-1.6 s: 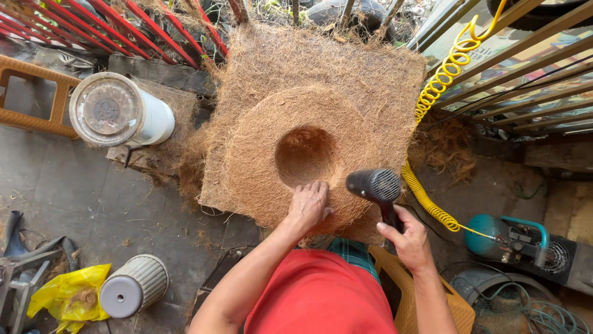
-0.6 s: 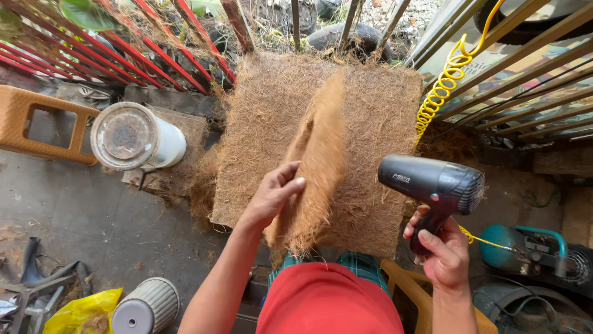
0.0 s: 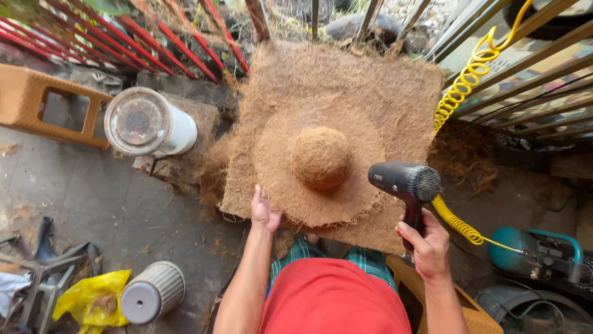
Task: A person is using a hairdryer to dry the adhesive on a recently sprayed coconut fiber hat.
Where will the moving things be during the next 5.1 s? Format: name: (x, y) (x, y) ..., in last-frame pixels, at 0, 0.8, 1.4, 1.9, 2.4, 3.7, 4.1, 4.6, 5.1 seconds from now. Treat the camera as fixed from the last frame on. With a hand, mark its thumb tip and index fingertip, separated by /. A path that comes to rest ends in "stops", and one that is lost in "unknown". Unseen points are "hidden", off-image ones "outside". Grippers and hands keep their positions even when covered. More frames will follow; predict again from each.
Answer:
coconut fiber hat: (320, 160) (319, 158) (322, 153) (322, 150) (326, 154) (331, 175) stops
black hairdryer: (406, 186) (388, 143) (391, 139) (405, 145) (415, 148) (397, 163) (393, 175) (387, 176) (411, 158)
left hand: (256, 185)/(271, 178) (332, 187)/(310, 154) (348, 169)/(319, 130) (345, 173)/(323, 130) (339, 189)/(338, 141) (350, 126)/(349, 126) (337, 113)/(340, 118) (384, 92)/(382, 99) (363, 174)/(335, 136)
right hand: (402, 224)/(404, 214) (383, 177)/(387, 172) (392, 170)/(396, 162) (406, 180)/(409, 172) (415, 185)/(420, 172) (401, 193)/(402, 192) (398, 202)/(398, 200) (394, 203)/(394, 195) (408, 190)/(410, 187)

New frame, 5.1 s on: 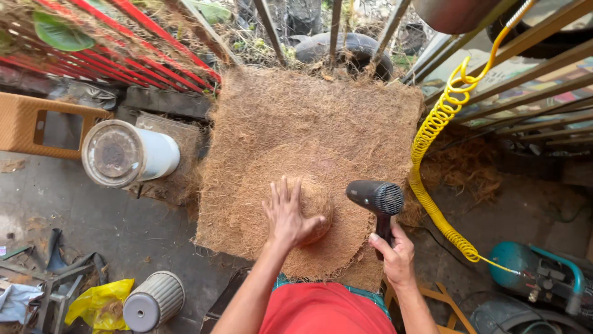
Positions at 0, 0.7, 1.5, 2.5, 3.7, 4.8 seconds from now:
coconut fiber hat: (304, 209) (292, 204) (289, 201) (295, 204) (290, 200) (292, 199)
black hairdryer: (377, 200) (381, 191) (382, 188) (367, 198) (365, 204) (374, 206)
left hand: (325, 219)/(298, 178) (315, 241)/(289, 192) (313, 250)/(287, 198) (317, 257)/(300, 205) (313, 250)/(286, 200) (314, 249)/(286, 200)
right hand: (372, 237)/(375, 232) (376, 231)/(379, 217) (375, 232)/(379, 214) (371, 240)/(379, 237) (372, 247)/(375, 235) (380, 250)/(382, 238)

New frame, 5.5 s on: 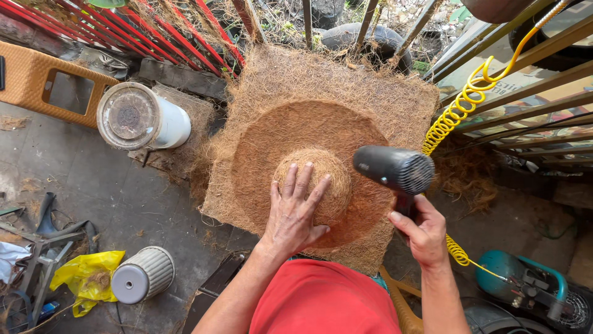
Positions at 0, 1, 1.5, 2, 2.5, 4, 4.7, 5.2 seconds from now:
coconut fiber hat: (311, 179) (316, 184) (317, 185) (318, 184) (319, 184) (319, 192) (319, 190) (312, 181)
black hairdryer: (395, 173) (407, 155) (399, 154) (375, 173) (374, 173) (383, 169) (377, 173) (385, 177)
left hand: (325, 230)/(328, 177) (312, 231)/(348, 203) (314, 234)/(350, 205) (315, 233)/(351, 202) (316, 229)/(352, 203) (311, 227)/(345, 199) (341, 207)/(322, 171) (330, 223)/(326, 174)
right hand: (393, 215)/(397, 200) (395, 195)/(402, 181) (391, 194)/(396, 185) (379, 214)/(384, 197) (380, 213)/(385, 198) (384, 206)/(388, 192) (378, 209)/(384, 195) (388, 217)/(392, 201)

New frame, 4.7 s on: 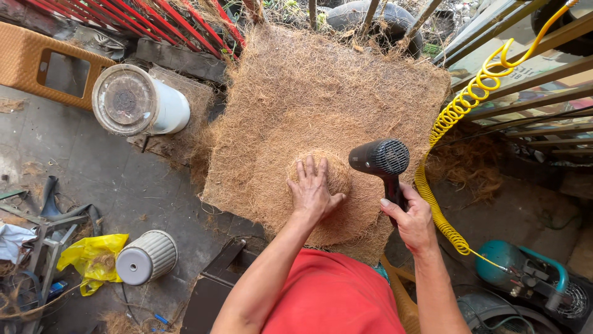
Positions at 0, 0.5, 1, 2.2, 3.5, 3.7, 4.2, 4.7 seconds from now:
black hairdryer: (381, 162) (389, 167) (393, 176) (402, 148) (400, 149) (364, 167) (423, 148) (409, 151)
left hand: (342, 197)/(323, 159) (330, 214)/(328, 164) (331, 217)/(332, 168) (326, 236)/(359, 199) (321, 220)/(357, 202) (319, 221)/(356, 204) (319, 219)/(354, 204) (324, 222)/(359, 207)
right hand: (380, 200)/(387, 186) (390, 209)/(395, 193) (397, 219)/(399, 205) (397, 191)/(405, 176) (396, 190)/(402, 179) (375, 208)/(380, 187) (416, 190)/(424, 176) (405, 192)/(413, 178)

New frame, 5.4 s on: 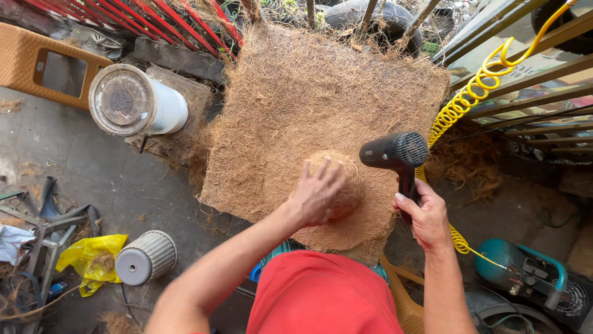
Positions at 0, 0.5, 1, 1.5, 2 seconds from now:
coconut fiber hat: (331, 184) (330, 182) (326, 175) (316, 169) (320, 175)
black hairdryer: (395, 156) (398, 169) (411, 173) (391, 176) (393, 178)
left hand: (327, 213)/(346, 178) (355, 204)/(339, 161) (335, 222)/(325, 166) (324, 220)/(326, 170) (328, 226)/(337, 178)
right hand: (395, 196)/(399, 183) (397, 206)/(401, 195) (408, 218)/(413, 202) (398, 219)/(403, 204) (397, 222)/(399, 207)

